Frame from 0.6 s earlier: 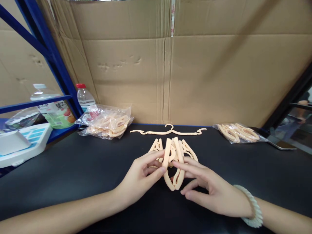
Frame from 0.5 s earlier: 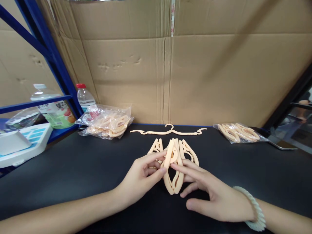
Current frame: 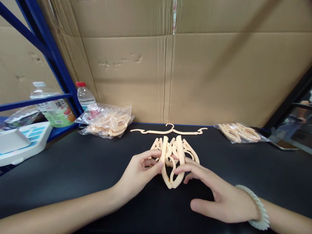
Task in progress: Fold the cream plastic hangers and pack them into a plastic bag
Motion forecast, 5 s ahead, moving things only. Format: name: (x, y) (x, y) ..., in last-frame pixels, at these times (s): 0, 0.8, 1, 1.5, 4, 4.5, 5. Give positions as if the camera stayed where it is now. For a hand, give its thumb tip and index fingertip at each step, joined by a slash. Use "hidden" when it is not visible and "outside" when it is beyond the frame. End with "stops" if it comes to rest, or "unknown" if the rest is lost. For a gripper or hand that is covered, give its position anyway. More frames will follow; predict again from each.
cream folding plastic hanger: (173, 162) (176, 164) (202, 145) (204, 155) (199, 147) stops
left hand: (167, 165)/(168, 157) (168, 163)/(168, 158) (161, 167)/(168, 158) (162, 186)/(175, 168) unknown
right hand: (193, 205)/(176, 175) (195, 194)/(176, 166) (203, 146)/(201, 150) (203, 161)/(203, 156) (186, 173)/(180, 151) (186, 173)/(180, 151) (200, 131)/(194, 128)

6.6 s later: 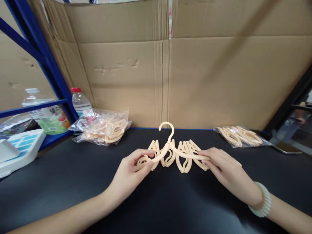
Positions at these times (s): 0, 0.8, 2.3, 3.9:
cream folding plastic hanger: (169, 144) (172, 143) (177, 176) (210, 154)
left hand: (155, 161)/(155, 154) (155, 158)/(150, 150) (172, 179)/(171, 165) (170, 201)/(174, 168)
right hand: (206, 160)/(198, 156) (212, 156)/(204, 148) (189, 199)/(174, 176) (195, 180)/(190, 153)

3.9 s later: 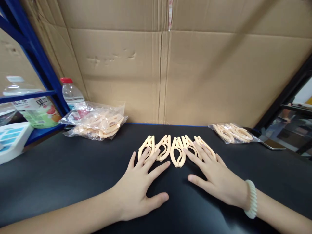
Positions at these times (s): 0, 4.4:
cream folding plastic hanger: (205, 149) (202, 135)
clear plastic bag: (93, 114) (84, 116)
left hand: (164, 194)/(169, 162) (115, 126)/(113, 114)
right hand: (190, 173)/(186, 147) (219, 134)/(212, 131)

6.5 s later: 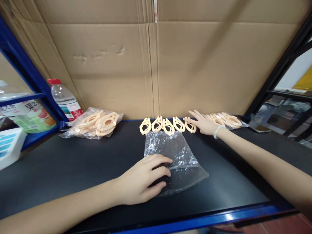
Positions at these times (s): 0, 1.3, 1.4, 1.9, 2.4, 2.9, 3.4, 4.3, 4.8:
cream folding plastic hanger: (179, 125) (179, 125) (179, 125) (179, 125) (179, 125) (181, 127) (201, 133) (160, 149) (159, 149)
cream folding plastic hanger: (190, 125) (178, 178) (178, 172) (182, 148) (182, 152) stops
clear plastic bag: (172, 161) (171, 163) (171, 163) (171, 165) (175, 168) (176, 171) (175, 169) (173, 166) (177, 169)
left hand: (163, 184)/(171, 179) (163, 190)/(179, 164) (162, 190)/(179, 163) (163, 192)/(180, 165) (164, 193)/(180, 172) (157, 187)/(173, 182) (149, 182)/(166, 182) (150, 180)/(173, 169) (154, 180)/(174, 177)
right hand: (203, 125)/(186, 119) (196, 205)/(178, 183) (188, 200)/(175, 180) (174, 166)/(175, 169) (184, 153)/(180, 155) (185, 124)/(177, 122) (215, 131)/(207, 129) (169, 180)/(161, 171) (176, 129)/(166, 127)

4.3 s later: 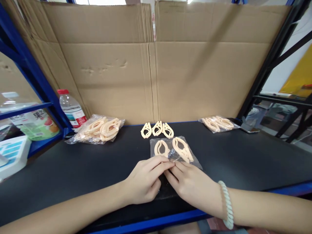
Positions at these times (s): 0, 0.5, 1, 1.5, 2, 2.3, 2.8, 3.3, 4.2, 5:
cream folding plastic hanger: (168, 131) (168, 131) (173, 130) (194, 134) (186, 142) (182, 148) (177, 146) stops
cream folding plastic hanger: (157, 129) (157, 129) (157, 129) (157, 129) (157, 129) (157, 129) (157, 129) (158, 127) (195, 174) (159, 148)
left hand: (155, 178)/(175, 165) (159, 177)/(176, 173) (160, 178)/(175, 175) (160, 178)/(176, 174) (160, 174)/(175, 165) (159, 175)/(176, 166) (161, 177)/(175, 175) (160, 177)/(170, 177) (160, 170)/(173, 164) (159, 171)/(171, 169)
right hand: (172, 178)/(164, 170) (175, 132)/(166, 131) (181, 129)/(177, 128) (207, 131)/(202, 129) unknown

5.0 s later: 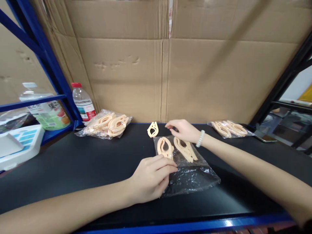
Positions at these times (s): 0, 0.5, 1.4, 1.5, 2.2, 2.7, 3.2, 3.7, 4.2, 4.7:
cream folding plastic hanger: (165, 150) (165, 150) (165, 150) (165, 150) (165, 150) (163, 148) (163, 150) (160, 151) (159, 148) (159, 147)
cream folding plastic hanger: (186, 149) (186, 149) (186, 149) (186, 149) (186, 149) (184, 146) (183, 148) (181, 148) stops
cream folding plastic hanger: (184, 149) (184, 149) (184, 149) (184, 149) (184, 149) (182, 146) (180, 149) (178, 149) stops
cream folding plastic hanger: (166, 148) (166, 148) (166, 148) (166, 148) (166, 148) (163, 147) (162, 149) (160, 150) (159, 147) (159, 146)
cream folding plastic hanger: (153, 130) (154, 131) (207, 184) (195, 167) (181, 146) (178, 146) (176, 149) (174, 149) stops
clear plastic bag: (183, 166) (182, 166) (183, 163) (183, 162) (183, 162) (177, 155) (174, 151) (172, 151) stops
left hand: (166, 172)/(179, 172) (167, 176)/(178, 172) (167, 168)/(180, 162) (167, 167)/(181, 162) (155, 173)/(168, 172) (155, 165)/(155, 171) (154, 154)/(150, 148) (151, 157)/(153, 164) (150, 157)/(155, 155) (153, 165)/(157, 161)
right hand: (172, 128)/(165, 128) (163, 131)/(160, 130) (233, 216)/(206, 207) (209, 195)/(194, 189) (207, 152)/(196, 153) (200, 162)/(207, 164) (194, 149)/(204, 154) (191, 154)/(188, 154) (199, 156)/(186, 150) (193, 161)/(186, 155)

